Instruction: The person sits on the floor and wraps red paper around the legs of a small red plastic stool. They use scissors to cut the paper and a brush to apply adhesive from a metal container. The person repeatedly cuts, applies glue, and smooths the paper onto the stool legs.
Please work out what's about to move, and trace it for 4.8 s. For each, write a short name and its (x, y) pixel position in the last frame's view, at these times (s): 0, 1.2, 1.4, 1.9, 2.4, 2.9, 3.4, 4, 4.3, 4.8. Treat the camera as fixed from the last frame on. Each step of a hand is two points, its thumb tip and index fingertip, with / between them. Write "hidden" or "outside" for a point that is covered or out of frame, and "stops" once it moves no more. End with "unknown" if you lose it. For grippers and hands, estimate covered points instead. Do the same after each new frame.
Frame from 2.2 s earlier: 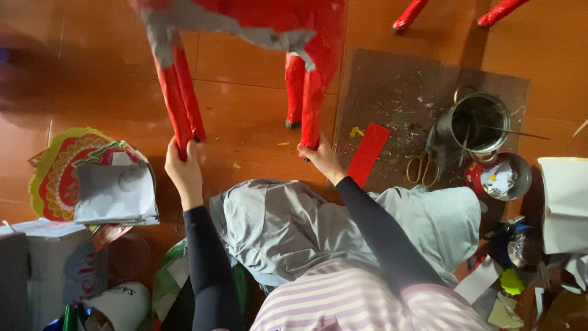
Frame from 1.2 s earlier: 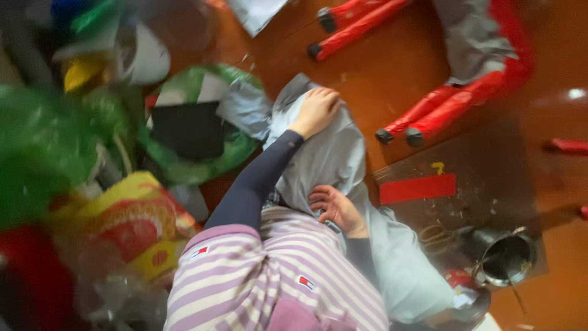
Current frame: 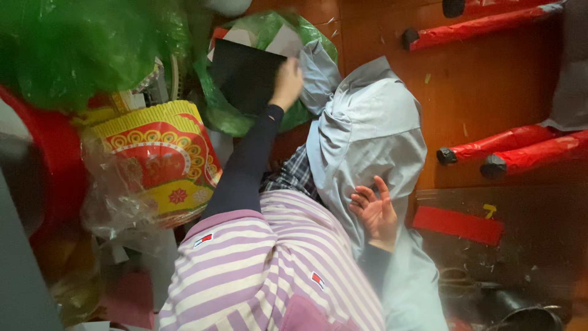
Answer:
folded white paper strip: (285, 42) (288, 44) (288, 41) (343, 12) (364, 72) (397, 111) (252, 81) (245, 52) stops
black paper sheet: (244, 75) (266, 98) stops
left hand: (298, 67)/(296, 60) (279, 41)/(273, 38) (273, 30)/(270, 21) outside (373, 33)/(385, 29) (365, 74)/(384, 89) (241, 68)/(248, 54) (400, 82)/(411, 77) (417, 152)/(420, 149) (420, 144)/(420, 140)
right hand: (391, 199)/(377, 178) (391, 204)/(377, 181) (387, 202)/(375, 179) (364, 192)/(362, 196) (394, 169)/(394, 145) (372, 159)/(399, 140) (352, 159)/(354, 143) (326, 169)/(326, 150) (330, 162)/(323, 151) (342, 151)/(335, 135)

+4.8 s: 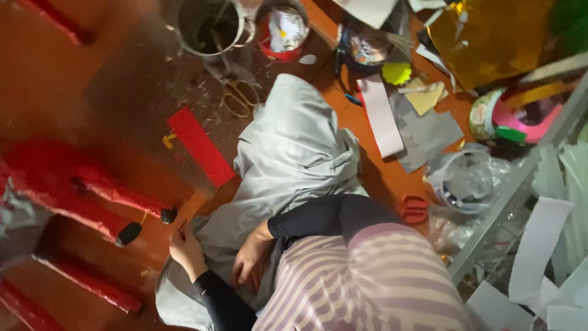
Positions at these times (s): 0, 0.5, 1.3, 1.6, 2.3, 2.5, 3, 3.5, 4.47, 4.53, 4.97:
small white paper scrap: (413, 89) (413, 89) (397, 108) (394, 112) (409, 101) (366, 83) hidden hidden hidden hidden hidden
left hand: (186, 223)/(184, 222) (174, 239)/(174, 234) (161, 242)/(162, 239) (165, 242)/(166, 238) (171, 236)/(173, 232) (172, 231)/(172, 227) (159, 259)/(154, 258) outside outside outside outside
right hand: (243, 281)/(239, 288) (214, 226)/(206, 217) (384, 110)/(384, 106) (399, 115)/(404, 109) (415, 106)/(421, 101) (373, 92)/(379, 82) (208, 233)/(201, 238) (222, 207)/(218, 210) (222, 202)/(217, 203) stops

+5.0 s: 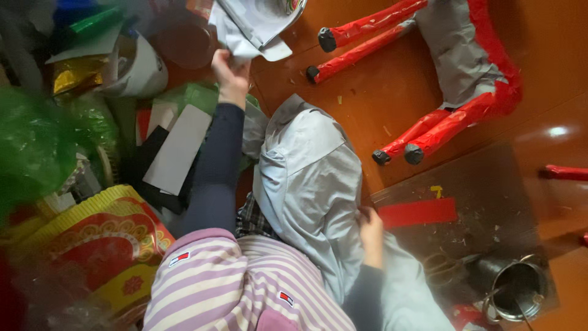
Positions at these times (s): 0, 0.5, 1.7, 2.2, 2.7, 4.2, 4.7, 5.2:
red and grey paper horse: (464, 60) (464, 60) (464, 60) (464, 60) (464, 60) (458, 144) (468, 160) (476, 162)
thin white paper sheet: (246, 41) (349, 147) (426, 179) (418, 202) (413, 176) (407, 146) (482, 223) hidden
left hand: (225, 48)/(230, 44) (319, 159)/(321, 159) (398, 171)/(393, 172) (392, 187)/(389, 189) (395, 170)/(397, 167) (392, 142)/(388, 134) (444, 208)/(462, 206) (437, 205)/(448, 200)
right hand: (361, 215)/(360, 207) (374, 200)/(369, 190) (390, 202)/(387, 189) (387, 200)/(400, 194) (380, 194)/(391, 184) (500, 298)/(509, 275) (488, 296)/(500, 275) (485, 300)/(500, 278)

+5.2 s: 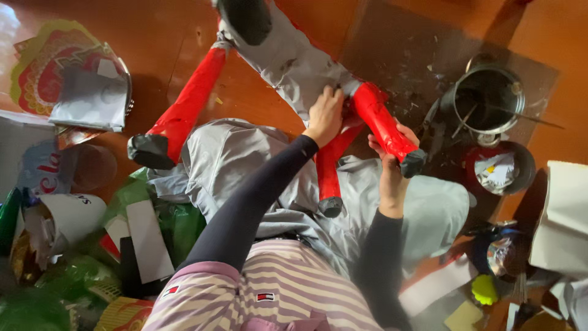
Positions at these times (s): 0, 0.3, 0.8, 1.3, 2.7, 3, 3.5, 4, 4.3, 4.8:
red and grey paper horse: (294, 64) (267, 74) (228, 90) (321, 97) (276, 97) (275, 96) (273, 95) (273, 95) (278, 96) (282, 95)
left hand: (339, 112)/(341, 100) (345, 122)/(345, 113) (224, 83)/(211, 52) (271, 131)/(268, 119) (182, 42)/(175, 24) (178, 40)/(177, 25) (176, 41)/(172, 23) (174, 34)/(174, 28) (180, 36)/(179, 33) (184, 35)/(188, 33)
right hand: (391, 160)/(401, 128) (389, 158)/(397, 128) (388, 139)/(410, 120) (484, 114)/(490, 99) (483, 125)/(488, 107) (483, 126)/(486, 108) stops

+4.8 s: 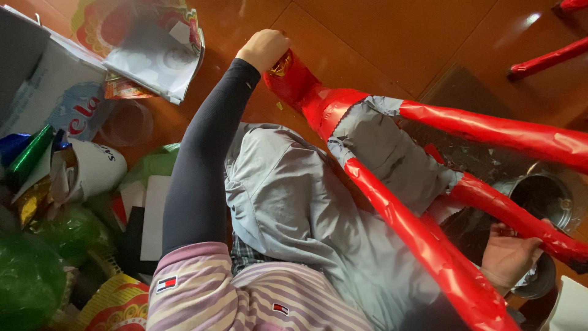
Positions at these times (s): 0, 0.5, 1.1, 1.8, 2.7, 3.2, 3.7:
left hand: (279, 48)/(281, 47) (284, 49)/(286, 49) (277, 47)/(281, 47) (273, 57)/(276, 49) (274, 52)/(265, 28) (272, 52)/(275, 41) (280, 49)/(270, 38)

